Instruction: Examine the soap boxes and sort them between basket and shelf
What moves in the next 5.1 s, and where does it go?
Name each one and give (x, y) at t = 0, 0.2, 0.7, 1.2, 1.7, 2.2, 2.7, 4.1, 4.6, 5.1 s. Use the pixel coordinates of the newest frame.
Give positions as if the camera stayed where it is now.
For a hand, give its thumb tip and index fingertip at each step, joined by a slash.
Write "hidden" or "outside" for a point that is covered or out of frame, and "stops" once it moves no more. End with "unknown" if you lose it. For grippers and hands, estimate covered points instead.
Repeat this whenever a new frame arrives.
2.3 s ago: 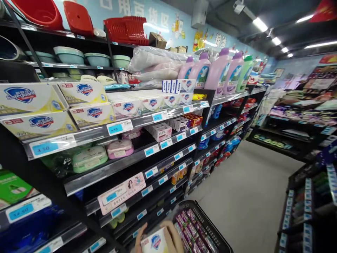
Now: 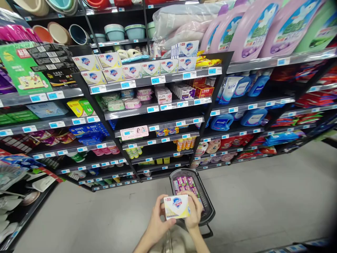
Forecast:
white and yellow Safeguard soap box: (176, 207) (175, 208) (165, 197) (165, 202) (154, 202) (156, 202) (157, 201) (167, 200) (160, 201) (159, 201)
left hand: (175, 219)/(168, 198) (175, 220)/(167, 199) (159, 203)/(163, 191) (155, 201)/(166, 195) (145, 198)/(159, 197) (147, 196)/(162, 197) (147, 196)/(163, 195) (157, 197)/(164, 196) (150, 200)/(167, 200) (148, 199)/(164, 198)
right hand: (189, 197)/(181, 196) (188, 197)/(180, 196) (169, 214)/(167, 187) (164, 207)/(162, 192) (160, 209)/(158, 193) (161, 207)/(160, 194) (159, 206)/(162, 192) (164, 204)/(171, 188) (160, 207)/(159, 193) (158, 208)/(162, 190)

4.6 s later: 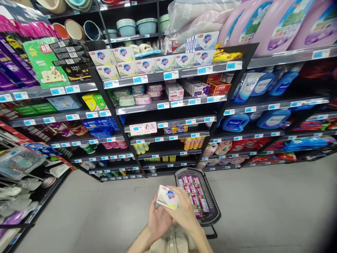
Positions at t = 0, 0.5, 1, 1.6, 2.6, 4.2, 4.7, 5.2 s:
white and yellow Safeguard soap box: (168, 197) (167, 197) (167, 197) (166, 196) (166, 200) (166, 208) (167, 207) (167, 200)
left hand: (158, 195)/(175, 197) (155, 193)/(171, 194) (156, 194)/(171, 194) (155, 194)/(170, 195) (153, 199)/(168, 197) unknown
right hand: (167, 203)/(167, 189) (165, 204)/(170, 187) (165, 204)/(171, 187) (165, 203)/(171, 187) (166, 209)/(165, 198) (170, 217)/(169, 211) (172, 214)/(172, 209) (172, 210)/(172, 199)

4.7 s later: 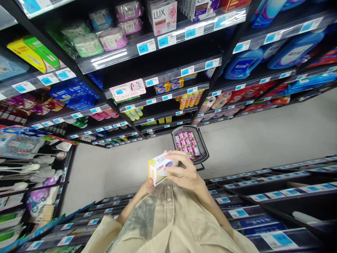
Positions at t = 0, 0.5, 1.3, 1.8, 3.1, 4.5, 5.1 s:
white and yellow Safeguard soap box: (161, 168) (161, 161) (171, 153) (172, 154) (178, 158) (164, 159) (164, 158)
right hand: (166, 172)/(165, 169) (167, 168)/(164, 161) (180, 147)/(175, 147) (181, 147)/(175, 147) (188, 152)/(180, 147) (180, 154)/(174, 151) (178, 153)/(176, 158)

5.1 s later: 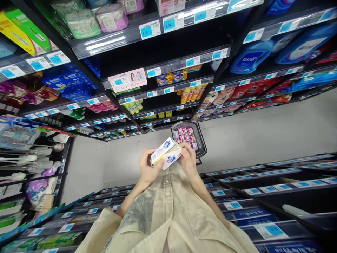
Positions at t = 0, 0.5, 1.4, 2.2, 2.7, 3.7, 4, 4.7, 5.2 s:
white and yellow Safeguard soap box: (166, 153) (167, 153) (160, 148) (159, 149) (160, 153) (160, 155) (161, 156) (179, 158) (166, 142)
left hand: (164, 158)/(158, 150) (165, 158)/(159, 150) (162, 152)/(152, 145) (165, 154)/(147, 144) (169, 160)/(144, 148) (169, 164)/(142, 151) (170, 165)/(144, 152) (171, 166)/(176, 147) (149, 145)/(172, 153)
right hand: (180, 148)/(178, 153) (181, 146)/(181, 153) (175, 151)/(170, 144) (172, 152)/(170, 144) (175, 155)/(172, 146) (181, 160)/(175, 150) (181, 161)/(176, 150) (184, 174)/(188, 138) (172, 143)/(174, 131)

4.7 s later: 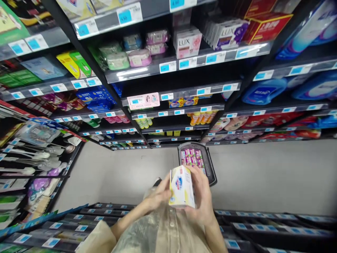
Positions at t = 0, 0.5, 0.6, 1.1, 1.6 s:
white and yellow Safeguard soap box: (182, 187) (170, 165) (168, 163) (156, 159) (159, 158)
left hand: (172, 194)/(180, 172) (153, 165)/(175, 178) (151, 160)/(173, 173) (146, 160)/(165, 166) (166, 170)/(150, 150)
right hand: (185, 208)/(193, 166) (176, 167)/(179, 154) (172, 160)/(174, 153) (164, 153)/(164, 148) (165, 158)/(162, 151)

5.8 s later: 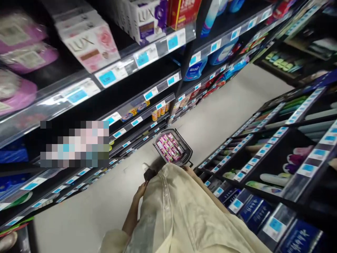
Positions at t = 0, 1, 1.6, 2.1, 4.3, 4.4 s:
right hand: (179, 169)/(179, 169) (181, 158)/(185, 154) (180, 155)/(184, 151) (179, 153)/(184, 150) unknown

